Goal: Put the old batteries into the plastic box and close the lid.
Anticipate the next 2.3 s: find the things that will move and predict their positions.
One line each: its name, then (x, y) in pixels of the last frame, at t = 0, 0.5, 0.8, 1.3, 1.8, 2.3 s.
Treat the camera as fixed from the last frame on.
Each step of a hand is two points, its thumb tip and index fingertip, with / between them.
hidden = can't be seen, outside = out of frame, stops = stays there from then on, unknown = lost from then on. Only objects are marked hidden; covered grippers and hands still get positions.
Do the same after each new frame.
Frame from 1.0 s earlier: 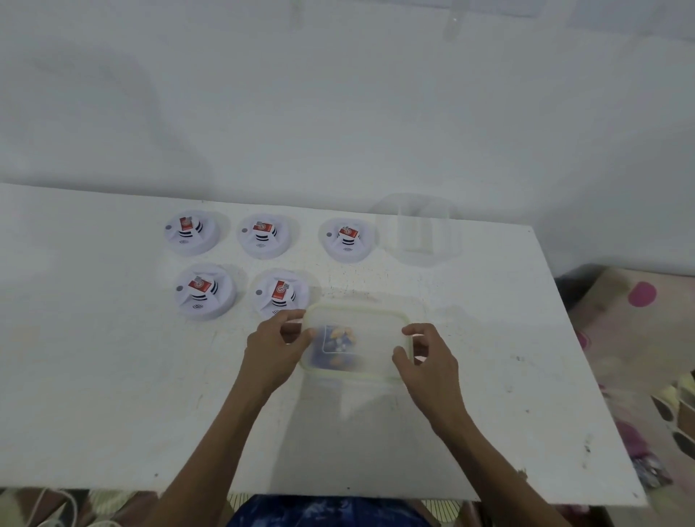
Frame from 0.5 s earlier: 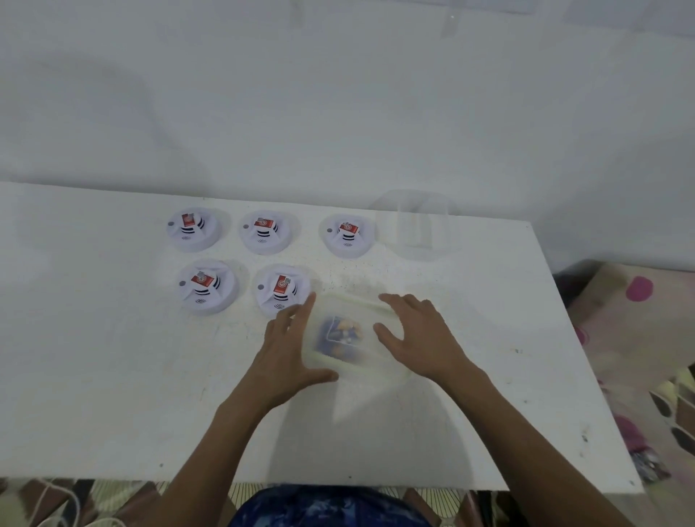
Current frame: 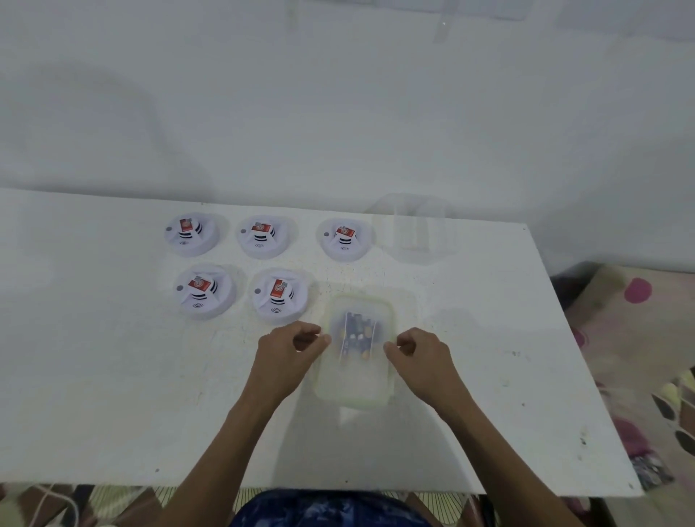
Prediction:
lidded translucent plastic box with batteries: (356, 351) (356, 350) (362, 346) (380, 320) (419, 243) (415, 216)
empty clear plastic container: (417, 228) (417, 228) (417, 228) (422, 229) (471, 227) (473, 219)
left hand: (326, 336)/(321, 330) (325, 335)/(323, 330) (365, 422)/(347, 315) (388, 381)/(374, 288) (426, 288)/(409, 222) (423, 256)/(406, 197)
right hand: (387, 342)/(394, 346) (388, 342)/(389, 347) (404, 305)/(411, 293) (443, 256)/(441, 254) (491, 255)/(488, 254) (485, 247)/(484, 247)

